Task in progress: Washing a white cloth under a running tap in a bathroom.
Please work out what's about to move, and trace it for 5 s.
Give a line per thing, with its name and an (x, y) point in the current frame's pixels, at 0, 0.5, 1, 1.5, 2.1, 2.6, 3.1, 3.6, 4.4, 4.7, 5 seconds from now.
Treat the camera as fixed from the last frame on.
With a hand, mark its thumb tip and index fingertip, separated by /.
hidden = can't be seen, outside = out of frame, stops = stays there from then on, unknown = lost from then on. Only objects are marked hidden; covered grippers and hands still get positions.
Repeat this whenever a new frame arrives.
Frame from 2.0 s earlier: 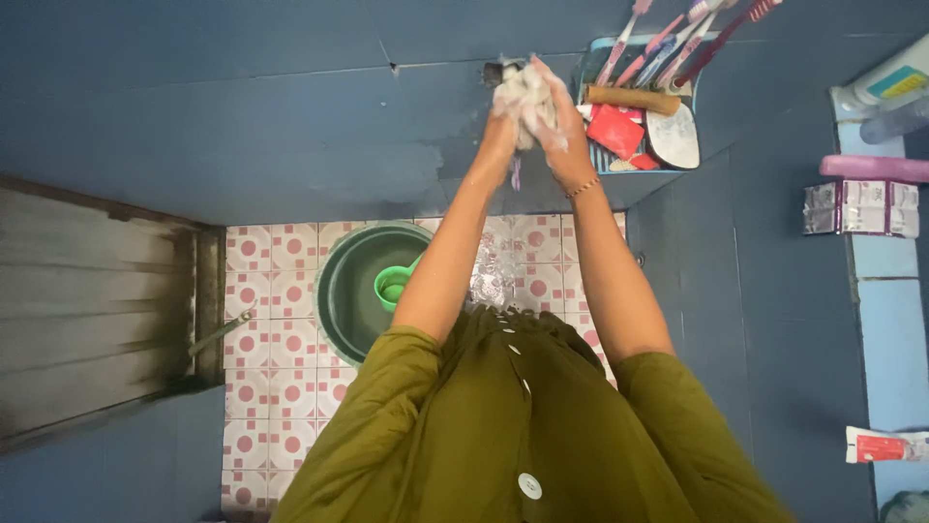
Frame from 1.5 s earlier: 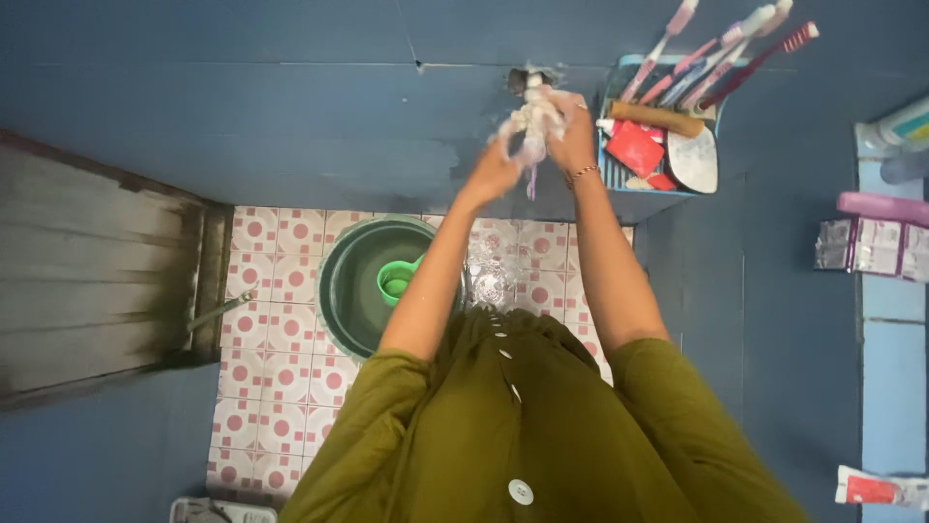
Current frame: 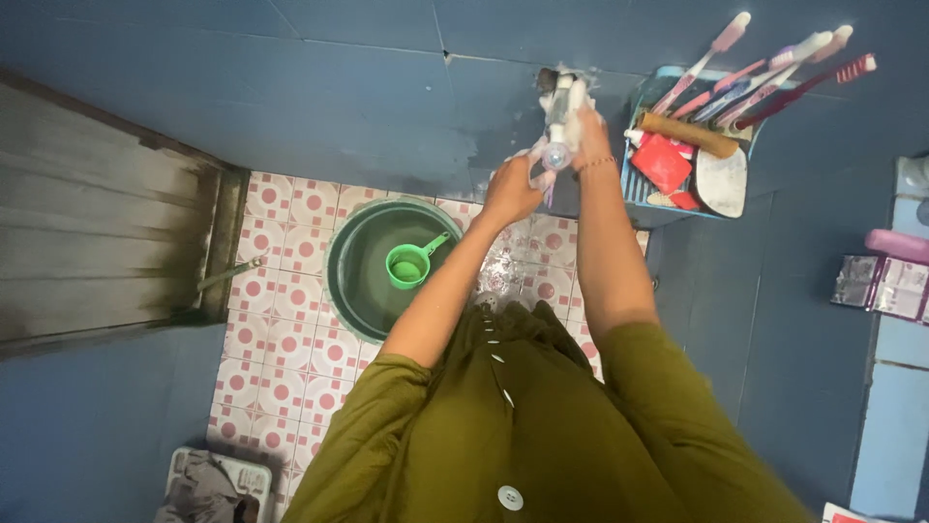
soapy white cloth: (570, 110) (573, 163) (565, 159) (558, 195) (524, 213) (524, 153) (530, 158) (536, 181) (514, 194) (533, 204) (526, 220)
left hand: (552, 174)/(547, 141) (557, 180)/(538, 130) (557, 182)/(535, 136) (552, 188)/(528, 147) (522, 209)/(519, 202) (529, 147)/(536, 145) (533, 150)/(541, 145) (530, 166)/(542, 162) (521, 201)/(524, 181) (528, 188)/(533, 199) (519, 201)/(531, 196)
right hand: (582, 91)/(558, 92) (588, 134)/(557, 134) (568, 144)/(553, 146) (544, 189)/(549, 180) (529, 209)/(536, 194) (552, 212)/(564, 188) (561, 216)/(566, 196) (560, 214)/(561, 199) (547, 213)/(544, 201) (548, 216)/(546, 206) (527, 222)/(538, 197)

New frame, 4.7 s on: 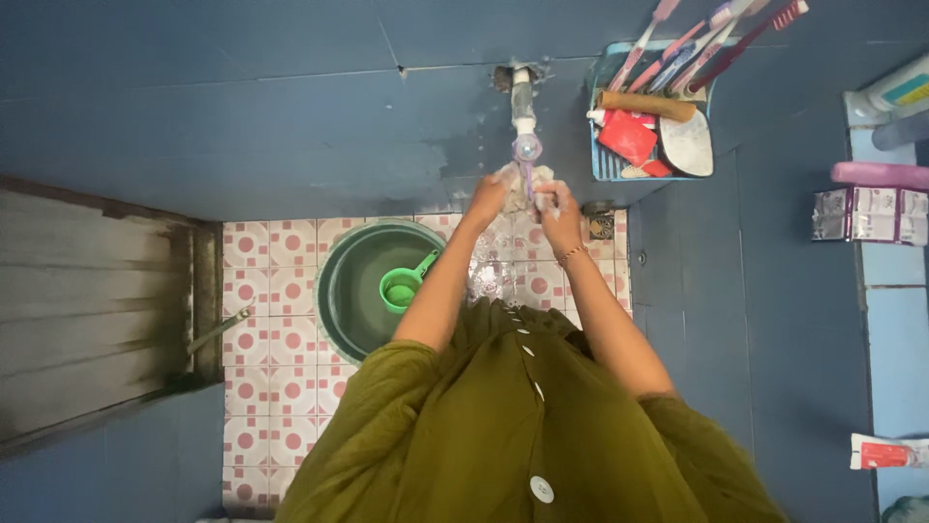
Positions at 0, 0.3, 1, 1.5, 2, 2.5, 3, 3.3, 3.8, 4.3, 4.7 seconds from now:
soapy white cloth: (520, 187) (517, 202) (514, 94) (512, 104) (515, 83) (531, 102) (537, 116) (555, 149) (531, 130) (523, 161) (511, 177)
left hand: (513, 172)/(519, 183) (506, 187)/(516, 181) (488, 154)/(494, 126) (516, 157)/(500, 128) (498, 99)/(504, 106) (490, 122)/(500, 112) (480, 130)/(490, 117) (451, 146)/(461, 133) (460, 157)/(470, 144) (469, 164)/(482, 151) (490, 177)/(490, 170)
right hand: (538, 194)/(534, 184) (520, 202)/(526, 176) (537, 87)/(539, 94) (513, 103)/(511, 84) (519, 91)/(521, 68) (534, 108)/(538, 91) (541, 108)/(530, 96) (558, 132)/(554, 139) (541, 109)/(523, 106) (537, 138)/(514, 142) (514, 174)/(518, 167)

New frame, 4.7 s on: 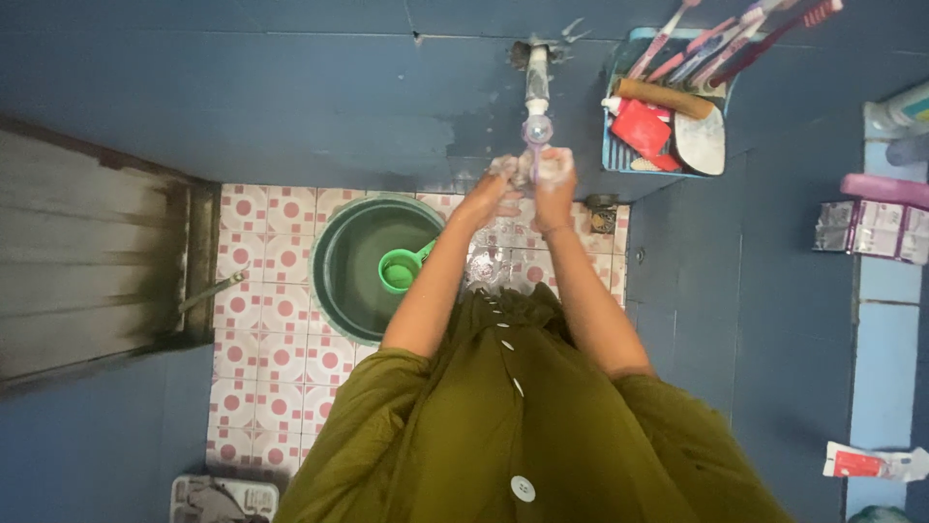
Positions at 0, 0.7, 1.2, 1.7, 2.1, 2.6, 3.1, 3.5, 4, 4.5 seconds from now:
soapy white cloth: (534, 169) (526, 118) (528, 139) (530, 90) (525, 87) (532, 91) (542, 77) (577, 58) (549, 67) (550, 68)
left hand: (513, 166)/(513, 158) (516, 102)/(537, 115) (531, 144)/(524, 152) (531, 107)/(523, 85) (514, 105)/(514, 87) (528, 106)/(519, 97) (539, 90)/(528, 70) (560, 66)/(562, 44) (530, 123)/(532, 103) (533, 128)/(523, 97)
right hand: (538, 165)/(543, 158) (556, 211)/(574, 177) (549, 212)/(555, 186) (555, 207)/(560, 181) (562, 205)/(562, 186) (562, 207)/(559, 189) (582, 156)/(584, 139) (573, 68)/(588, 17) (552, 73)/(547, 49) (549, 81)/(558, 53)

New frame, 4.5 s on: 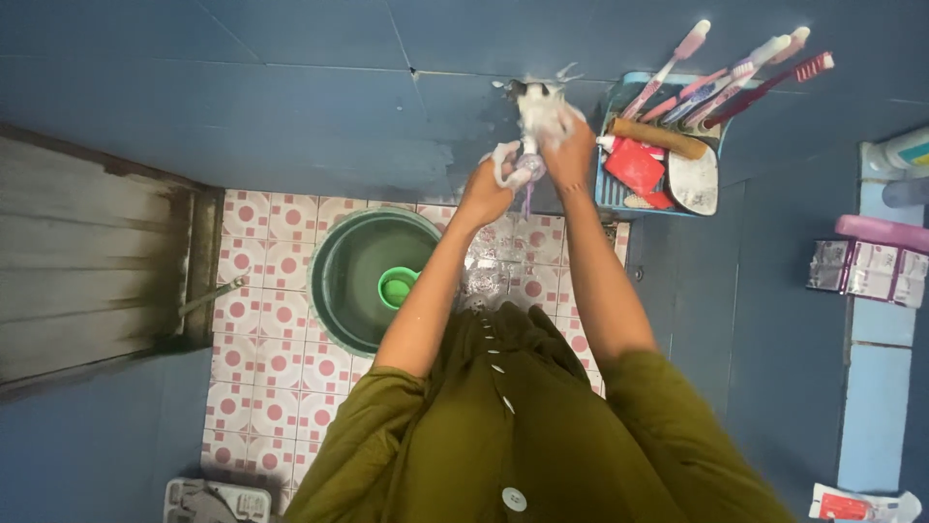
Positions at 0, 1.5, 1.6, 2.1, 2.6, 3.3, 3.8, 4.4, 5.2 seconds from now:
soapy white cloth: (546, 116) (543, 161) (555, 162) (549, 178) (530, 208) (511, 184) (521, 178) (520, 167) (555, 178)
left hand: (528, 175)/(518, 144) (530, 171)/(517, 148) (531, 174)/(518, 151) (533, 177)/(520, 158) (518, 188)/(516, 174) (527, 193)/(522, 177) (534, 181)/(531, 167) (529, 189)/(520, 160) (537, 217)/(549, 176)
right hand: (544, 128)/(554, 103) (547, 145)/(532, 138) (551, 156)/(547, 142) (546, 168)/(543, 151) (529, 193)/(535, 181) (568, 249)/(565, 228) (584, 252)/(579, 234) (586, 242)/(582, 226) (569, 231)/(564, 213)

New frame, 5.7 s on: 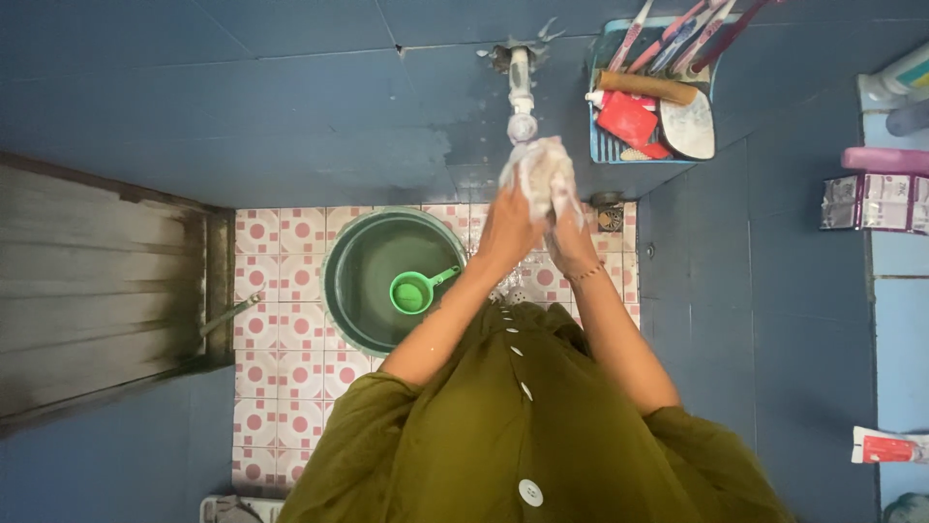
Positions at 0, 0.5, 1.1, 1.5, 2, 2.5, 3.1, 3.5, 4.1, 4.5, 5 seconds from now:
soapy white cloth: (543, 174) (544, 132) (544, 142) (548, 129) (563, 104) (544, 128) (534, 179) (524, 197) (501, 190) (519, 168) (489, 155)
left hand: (541, 206)/(529, 151) (515, 128)/(519, 104) (523, 130)/(521, 104) (521, 128)/(520, 104) (525, 127)/(522, 104) (521, 130)/(518, 105) (512, 129)/(518, 111) (515, 132)/(520, 114) (502, 204)/(492, 178) (520, 186)/(512, 158) (497, 172)/(488, 148)
right hand: (561, 175)/(553, 148) (557, 141)/(550, 126) (551, 146)/(555, 124) (556, 137)/(554, 117) (564, 115)/(567, 91) (552, 134)/(552, 119) (538, 165)/(533, 161) (527, 164)/(516, 176) (521, 194)/(513, 182) (550, 176)/(552, 164) (542, 186)/(541, 188)

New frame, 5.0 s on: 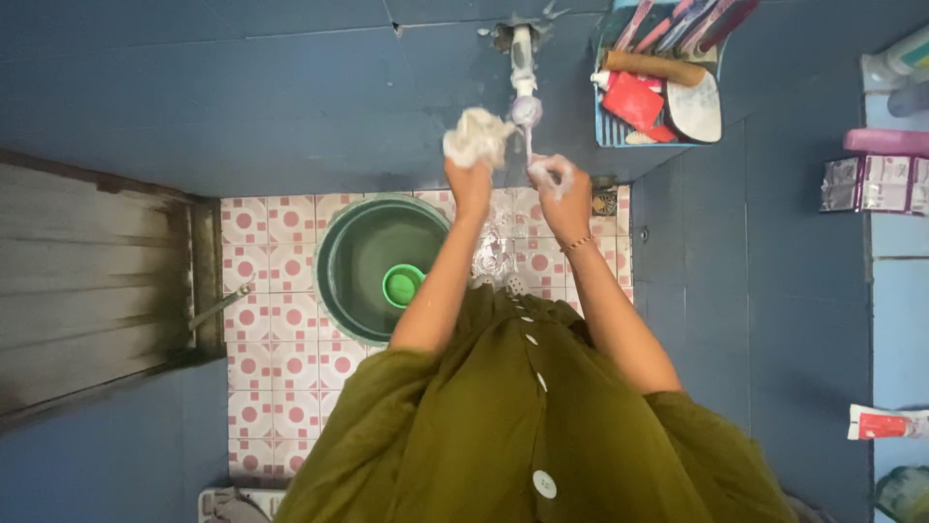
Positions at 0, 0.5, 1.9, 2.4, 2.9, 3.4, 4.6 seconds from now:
soapy white cloth: (479, 137) (497, 98) (565, 97) (516, 36) (547, 64) (581, 46) (528, 41)
left hand: (487, 154)/(477, 129) (500, 121)/(490, 91) (547, 142)/(536, 107) (518, 101)/(502, 91) (515, 111)/(497, 118) (515, 112)/(502, 112) (496, 90)/(496, 65)
right hand: (534, 167)/(532, 169) (529, 171)/(529, 173) (555, 107)/(576, 72) (509, 38)/(530, 34) (529, 62)/(526, 58) (589, 51)/(599, 30) (542, 59)/(535, 33)

